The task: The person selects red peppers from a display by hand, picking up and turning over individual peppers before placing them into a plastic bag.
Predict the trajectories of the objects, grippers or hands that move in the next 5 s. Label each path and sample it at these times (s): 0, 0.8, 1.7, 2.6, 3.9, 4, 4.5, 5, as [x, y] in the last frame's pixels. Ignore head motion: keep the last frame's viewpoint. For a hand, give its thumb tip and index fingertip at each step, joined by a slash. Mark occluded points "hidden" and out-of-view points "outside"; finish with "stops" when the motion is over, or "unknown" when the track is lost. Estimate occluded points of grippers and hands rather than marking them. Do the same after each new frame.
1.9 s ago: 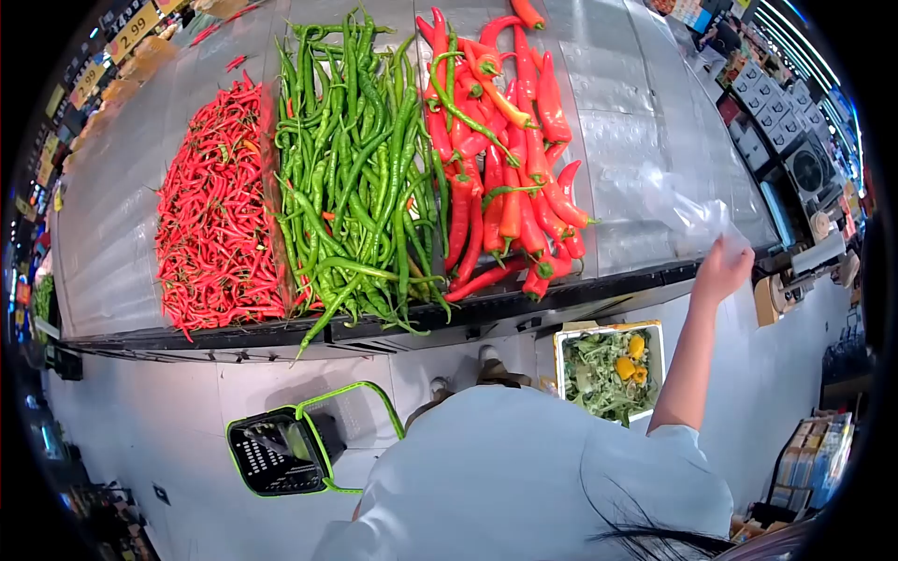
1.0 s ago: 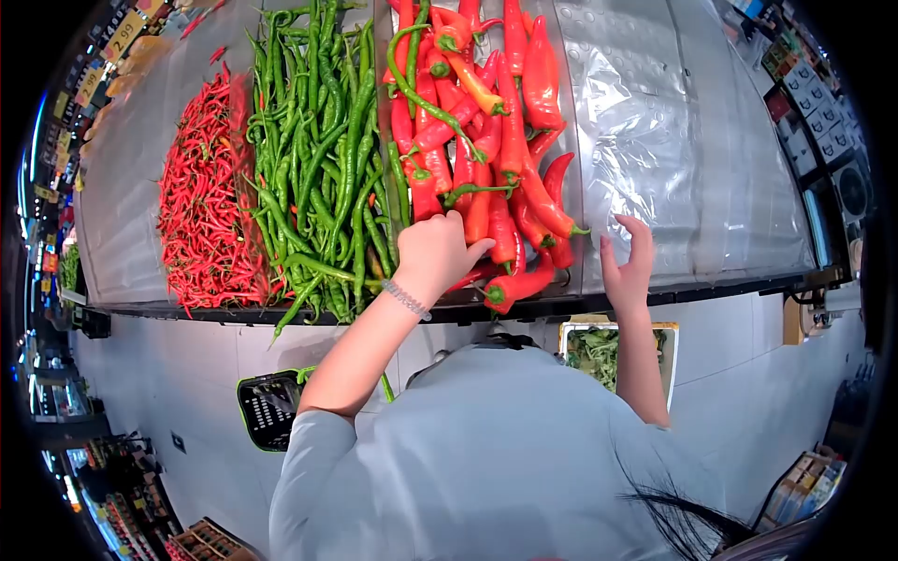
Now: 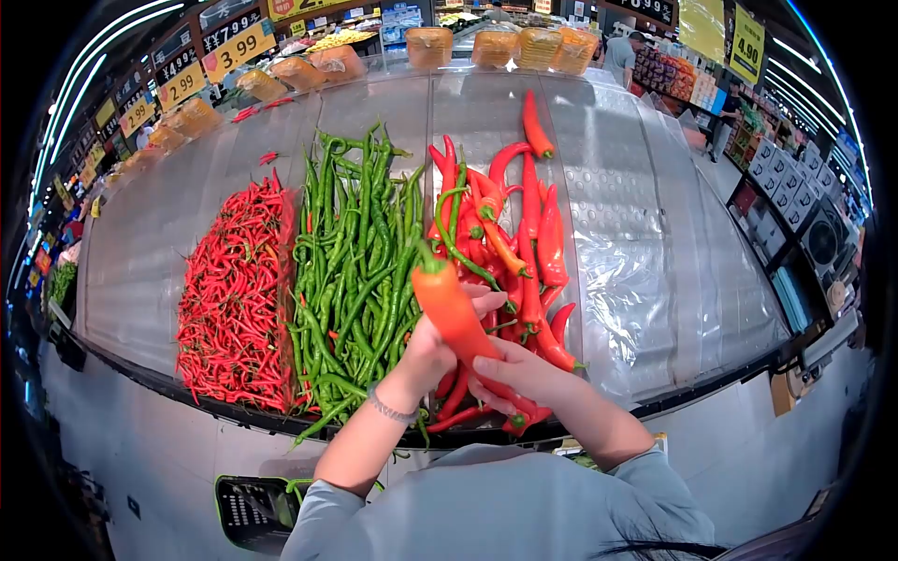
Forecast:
clear plastic bag: [617, 302] [617, 302] [572, 355] [518, 371] [430, 392] [449, 417] [416, 387] [549, 358]
large orange-red pepper: [457, 320] [479, 268] [493, 311] stops
left hand: [435, 331]/[475, 284] [486, 265]/[479, 267] [554, 401]/[541, 336] [466, 417]/[451, 416] [353, 377]/[364, 377] [400, 420]/[389, 403] [381, 416]/[392, 400] [502, 362]/[490, 375]
right hand: [478, 361]/[462, 359] [588, 317]/[602, 288] [563, 383]/[553, 375] [468, 418]/[471, 394] [417, 432]/[430, 418] [405, 435]/[405, 414] [416, 450]/[422, 422] [590, 386]/[615, 350]

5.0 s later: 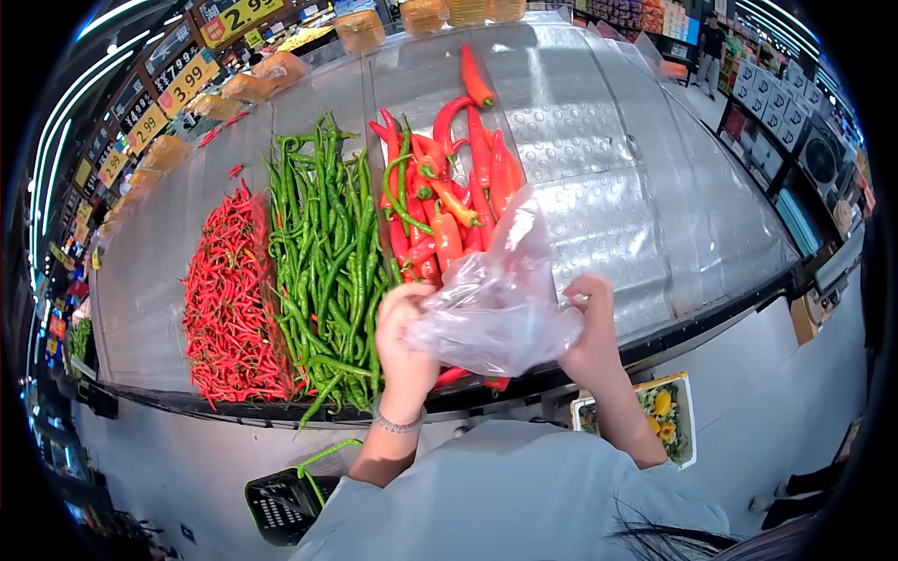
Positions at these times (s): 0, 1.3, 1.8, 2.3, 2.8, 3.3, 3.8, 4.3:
clear plastic bag: [494, 302] [635, 268] [631, 275] [620, 285] stops
long green chilies: [396, 196] [396, 196] [396, 196] [395, 182] [394, 184] [398, 177] [404, 169] [306, 139]
left hand: [432, 310]/[421, 325] [644, 284]/[649, 270] [613, 309]/[619, 280] [404, 208]/[382, 212] [403, 200]/[385, 205] [408, 211]/[392, 210] [407, 201]/[391, 198] [288, 164]/[273, 166]
right hand: [545, 327]/[567, 284] [664, 295]/[669, 291] [661, 319]/[657, 304] [653, 328]/[659, 307] [647, 329]/[651, 312] [635, 330]/[636, 316] [635, 338]/[637, 324] [627, 335]/[629, 318]

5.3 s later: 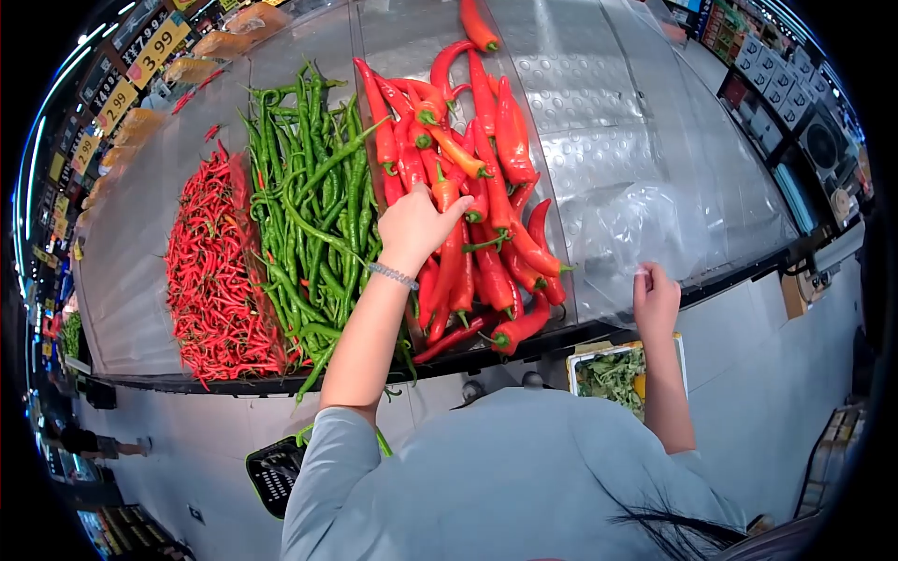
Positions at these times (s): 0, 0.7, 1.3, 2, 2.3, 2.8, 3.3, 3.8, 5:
clear plastic bag: [634, 245] [651, 243] [674, 237] [653, 253] [645, 260] [657, 242] [643, 234] [657, 240] [659, 232]
large orange-red pepper: [449, 245] [377, 254] [642, 259] [639, 298] [637, 295] [651, 285] [629, 277] [632, 282] [636, 246]
slender red pepper with orange shoulder: [530, 247] [530, 247] [530, 247] [541, 258] [546, 264] [551, 232] [430, 215] [390, 249] [489, 202]
left hand: [466, 204]/[424, 203] [345, 239]/[324, 200] [653, 251]/[653, 255] [595, 230]/[588, 225] [524, 274]/[536, 257] [557, 250]/[553, 213] [334, 219]/[366, 184] [316, 216]/[338, 210] [458, 94]/[433, 77]
right hand: [641, 272]/[644, 270] [683, 249]/[686, 270] [679, 231]/[669, 260] [689, 165]/[679, 186] [677, 187]/[672, 207] [690, 158]/[686, 178] [657, 185]/[648, 196] [665, 211]/[653, 210] [685, 254]/[683, 258]

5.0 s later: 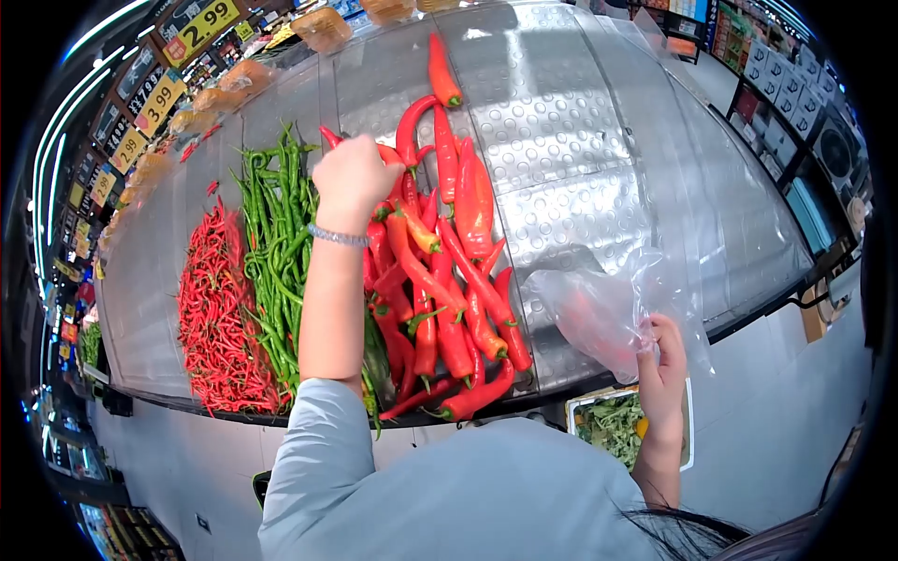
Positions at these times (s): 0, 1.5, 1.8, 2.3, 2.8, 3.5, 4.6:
clear plastic bag: [617, 309] [614, 317] [615, 326] [602, 325] [606, 319] [619, 301] [619, 299]
large orange-red pepper: [589, 325] [576, 353] [582, 353] [588, 371] [573, 379] [589, 397] hidden
large orange-red pepper: [442, 73] [332, 275] [411, 253] [528, 268] [499, 346] [600, 296] hidden
long thin red pepper: [418, 400] [418, 400] [418, 400] [418, 400] [418, 400] [418, 400] [442, 387]
left hand: [397, 174]/[374, 156] [229, 263]/[255, 253] [326, 253]/[335, 241] [489, 247]/[480, 244] [472, 339]/[470, 329] [584, 298]/[598, 310] [409, 405]/[401, 397]
right hand: [640, 339]/[640, 341] [625, 330]/[621, 331] [624, 346]/[620, 346] [650, 281]/[662, 308] [634, 299]/[642, 330] [634, 239]/[629, 267] [544, 388]/[556, 371]

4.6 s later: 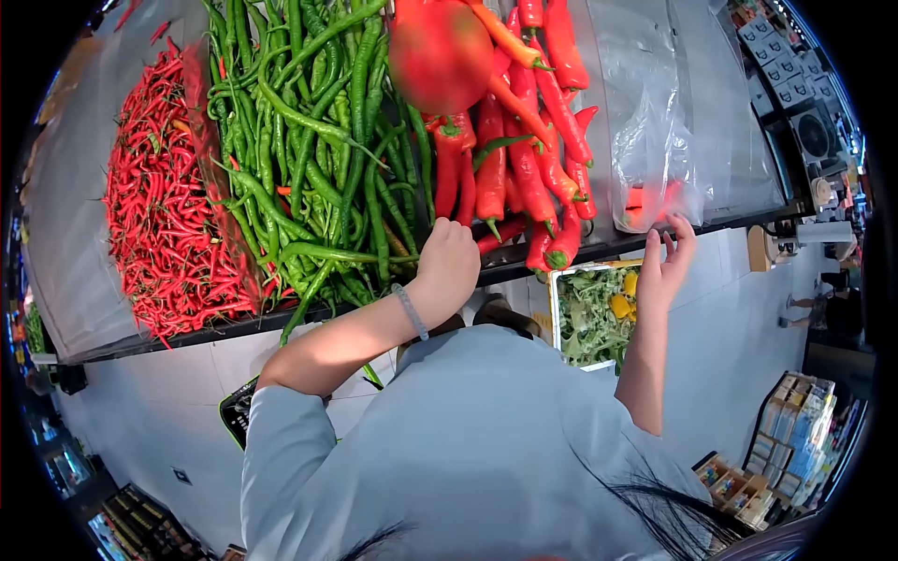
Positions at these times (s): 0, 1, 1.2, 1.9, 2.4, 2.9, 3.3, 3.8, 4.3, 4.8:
slender red pepper with orange shoulder: [516, 107] [516, 107] [516, 107] [466, 53] [511, 44] [535, 79] stops
long thin red pepper: [494, 238] outside outside outside stops
bent red pepper: [564, 241] [647, 170] outside outside stops
dark green chili: hidden [423, 156] [423, 156] [423, 156] [423, 156] [422, 157] [427, 137] [508, 156] stops
left hand: [468, 262]/[458, 252] [406, 2]/[420, 6] outside outside [420, 308]/[411, 292] [421, 283]/[404, 266] [396, 307]/[383, 293] [407, 268]/[395, 253] [484, 268]/[474, 251] [463, 240]/[461, 226]
right hand: [654, 232]/[667, 215] [675, 156]/[648, 148] outside [483, 107]/[471, 90] [517, 106]/[493, 92] [421, 135]/[435, 121] [420, 102]/[433, 101] [497, 203]/[491, 186] [561, 268]/[539, 246] [573, 265]/[556, 241]

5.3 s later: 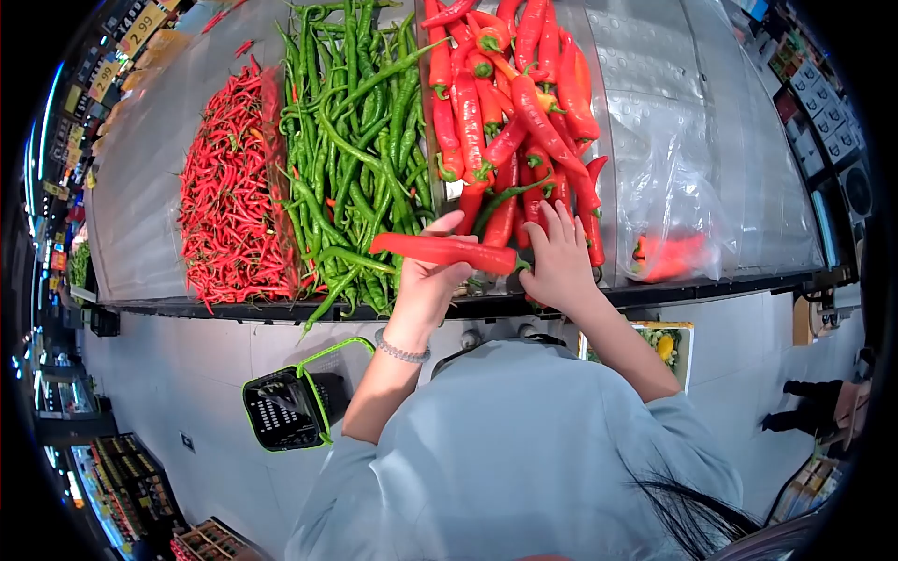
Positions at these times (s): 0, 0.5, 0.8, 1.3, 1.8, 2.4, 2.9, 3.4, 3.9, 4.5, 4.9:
clear plastic bag: [669, 215] [669, 215] [669, 215] [669, 215] [669, 215] [669, 215] [687, 219] [708, 224] [696, 225] [672, 218] [672, 218]
curved red pepper: [446, 251] [425, 244] [446, 217] [457, 204] stops
long deep-red pepper: [533, 201] [532, 211] [531, 216] [557, 243] [595, 214] [550, 215] stops
plump orange-red pepper: [501, 219] [501, 219] [501, 219] [501, 219] [496, 213] [487, 204] [537, 198] [667, 198] [681, 238] stops
left hand: [466, 266]/[454, 222] [431, 245]/[436, 223] [469, 250]/[445, 217] [470, 233]/[454, 184] [486, 266]/[518, 228] [461, 179]/[523, 198] [560, 187]/[552, 154] [680, 207]/[671, 201] [626, 284]/[626, 255] [522, 313]/[528, 250] [509, 289]/[514, 262]
right hand: [532, 265]/[531, 223] [524, 234]/[521, 207] [536, 239]/[541, 220] [565, 246]/[570, 226] [635, 174]/[636, 161] [613, 172]/[622, 154] [669, 215]/[698, 181] [706, 232]/[720, 200] [685, 229]/[698, 200] [600, 277]/[609, 259] [592, 267]/[598, 259]

